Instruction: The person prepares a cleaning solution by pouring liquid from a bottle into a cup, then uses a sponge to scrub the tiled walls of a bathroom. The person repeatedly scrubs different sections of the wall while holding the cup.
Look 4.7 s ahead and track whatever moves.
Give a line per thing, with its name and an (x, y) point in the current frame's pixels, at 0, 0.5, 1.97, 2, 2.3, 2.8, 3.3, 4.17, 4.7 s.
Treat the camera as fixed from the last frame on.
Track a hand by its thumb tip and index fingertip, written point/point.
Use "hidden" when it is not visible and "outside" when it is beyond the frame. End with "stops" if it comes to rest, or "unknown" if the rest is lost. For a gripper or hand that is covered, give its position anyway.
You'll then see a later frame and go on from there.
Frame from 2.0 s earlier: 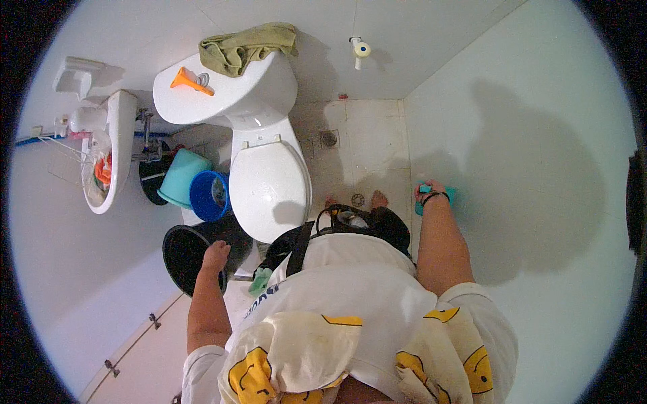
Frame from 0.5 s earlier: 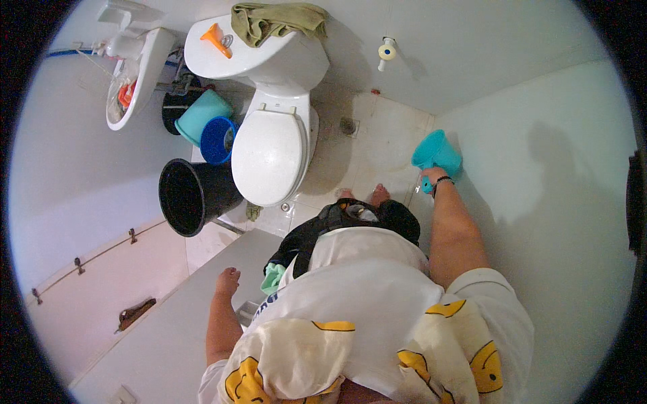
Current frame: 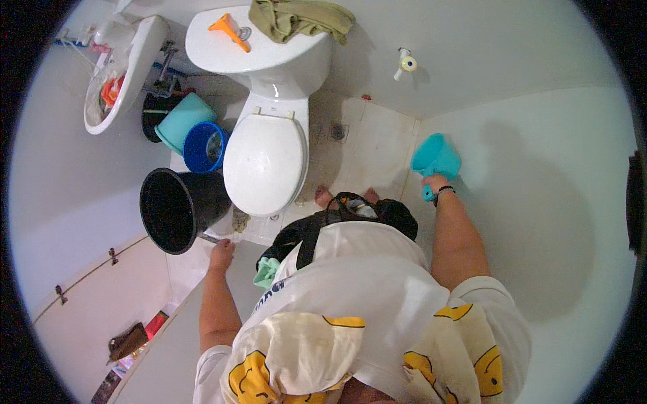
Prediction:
teal plastic dipper cup: (435, 160) (409, 140) (432, 146) (431, 142) (422, 122) (421, 114) (420, 112) (421, 110) (428, 116)
left hand: (233, 243)/(229, 240) (215, 237)/(214, 239) (212, 263)/(215, 263) (215, 265)/(218, 265) (234, 253)/(233, 254) (260, 229)/(257, 231) (259, 201)/(255, 203) (261, 199)/(257, 201) (264, 205)/(262, 208)
right hand: (421, 183)/(424, 183) (403, 168)/(404, 165) (427, 172)/(430, 169) (427, 166)/(430, 164) (431, 155)/(434, 148) (439, 141)/(440, 137) (440, 135)/(440, 134) (441, 135)/(441, 131) (448, 136)/(446, 134)

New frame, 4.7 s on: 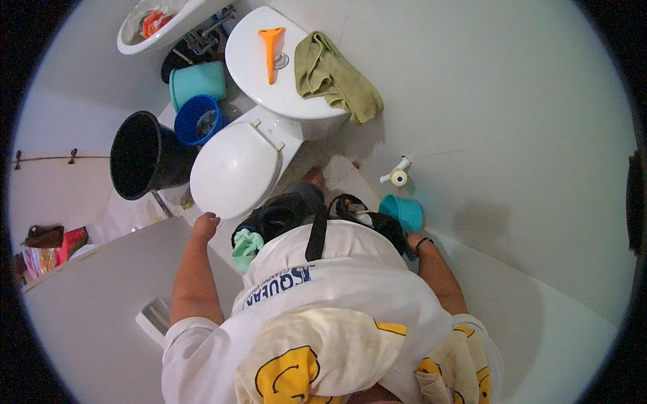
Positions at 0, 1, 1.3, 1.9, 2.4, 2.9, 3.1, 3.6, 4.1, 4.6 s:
teal plastic dipper cup: (401, 214) (383, 226) (383, 219) (383, 214) (380, 222) (391, 212) (389, 212) (387, 210) (385, 211) (377, 215)
left hand: (217, 218)/(214, 218) (195, 206)/(196, 198) (192, 207)/(190, 207) (185, 208)/(183, 208) (184, 207)/(182, 207) (179, 196)/(179, 199) (180, 206)/(181, 208) (175, 201)/(176, 204) (170, 209)/(172, 212) (163, 205)/(165, 206)
right hand: (408, 241)/(409, 238) (381, 260)/(387, 257) (378, 253)/(385, 249) (377, 249)/(383, 244) (375, 256)/(382, 251) (384, 246)/(393, 242) (382, 248)/(390, 243) (377, 244)/(386, 236) (378, 245)/(386, 241) (368, 243)/(378, 240)

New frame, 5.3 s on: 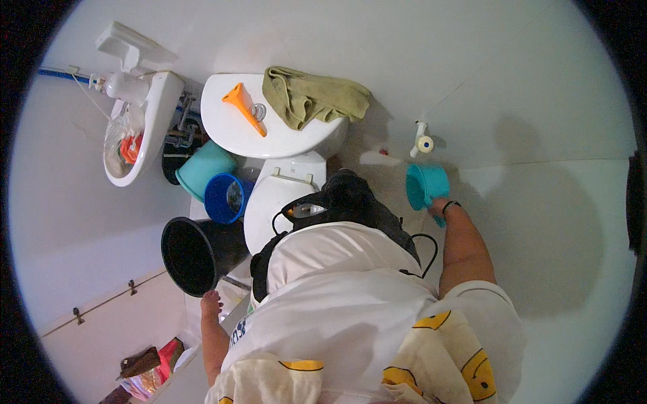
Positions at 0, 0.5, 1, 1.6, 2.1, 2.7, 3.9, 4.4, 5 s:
teal plastic dipper cup: (428, 187) (425, 193) (443, 194) (444, 204) (449, 201) (451, 194) (438, 189) (392, 211) (269, 227)
left hand: (215, 292)/(216, 290) (222, 295)/(225, 297) (256, 290)/(257, 278) (281, 286)/(275, 280) (279, 292)/(276, 292) (306, 282)/(307, 278) (316, 275)/(314, 272) (316, 290)/(308, 288) (288, 253)/(291, 252)
right hand: (430, 213)/(433, 208) (431, 223)/(434, 217) (453, 226)/(456, 220) (455, 226)/(455, 224) (457, 230)/(459, 227) (456, 226)/(460, 220) (449, 222)/(450, 214) (412, 237)/(417, 230) (298, 240)/(298, 227)

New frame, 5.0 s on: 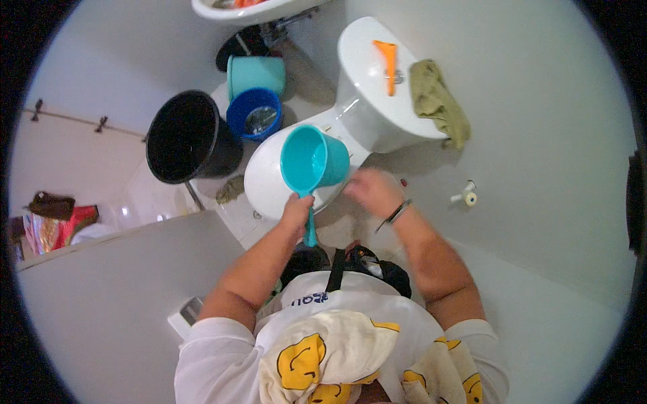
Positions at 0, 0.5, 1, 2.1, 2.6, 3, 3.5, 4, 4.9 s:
teal plastic dipper cup: (313, 162) (284, 160) (277, 160) (286, 164) (286, 155) (259, 156) (289, 159) (300, 167) (297, 162)
orange plastic scraper: (388, 64) (398, 52) (433, 160) (427, 84) (422, 83) stops
left hand: (313, 195)/(311, 197) (277, 186)/(268, 183) (261, 188)/(247, 170) (275, 203)/(265, 194) (277, 196)/(267, 193) (266, 205)/(256, 206) (270, 199)/(263, 191) (283, 183)/(280, 172) (205, 226)/(192, 220)
right hand: (350, 191)/(355, 181) (397, 76)/(398, 64) (425, 197)/(438, 174) (433, 111)/(439, 97) (400, 129)/(400, 104) (379, 139)/(377, 114) (353, 133)/(350, 110) (288, 68)/(273, 50) (373, 110)/(366, 87)

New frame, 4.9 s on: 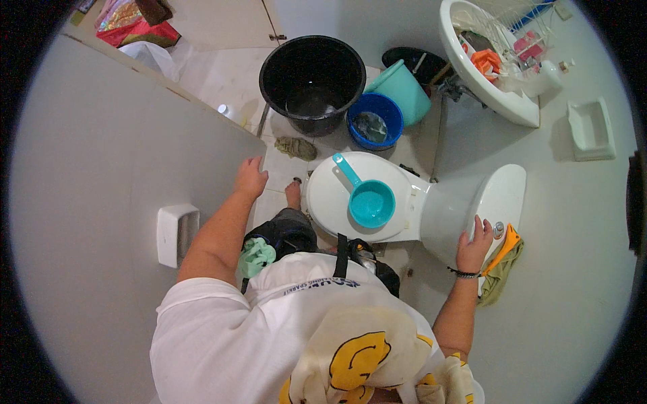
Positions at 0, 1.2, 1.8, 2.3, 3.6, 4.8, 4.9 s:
white ribbed plastic bottle: hidden (228, 143) (229, 147) (221, 126) (383, 234) (399, 248) (397, 246)
white bottle cap: hidden (216, 150) hidden hidden hidden (402, 228) (396, 226)
left hand: (265, 173)/(259, 156) (212, 137)/(209, 140) (222, 160)/(217, 161) (210, 136)/(205, 138) (376, 228)/(386, 217) (387, 236)/(410, 231) (390, 234)/(401, 221)
right hand: (465, 233)/(478, 216) (498, 79)/(513, 68) (522, 86)/(529, 65) unknown

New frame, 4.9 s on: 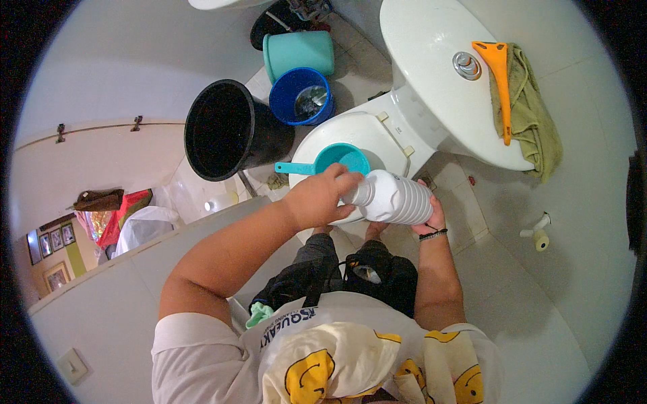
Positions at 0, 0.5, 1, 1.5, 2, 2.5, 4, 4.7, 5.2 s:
white ribbed plastic bottle: (394, 198) (394, 196) (379, 198) (368, 196) (374, 199) (402, 194) (378, 194) (363, 190) (347, 187)
white bottle cap: (351, 191) (315, 183) (332, 202) (316, 205) (325, 200) (304, 190) (321, 198) (298, 206) (286, 207)
left hand: (351, 205)/(354, 178) (316, 172)/(313, 184) (336, 199)/(325, 197) (323, 224)/(318, 197) (327, 218)/(327, 191) (303, 178)/(306, 194) (329, 197)/(318, 193) (301, 221)/(296, 188) (297, 226)/(281, 181)
right hand: (434, 196)/(418, 181) (432, 195)/(419, 182) (424, 186)/(404, 170) (412, 183)/(394, 168) (416, 190)/(401, 175) (438, 194)/(429, 181) (425, 188)/(407, 168) (414, 176)/(392, 156) (395, 171)/(373, 151)

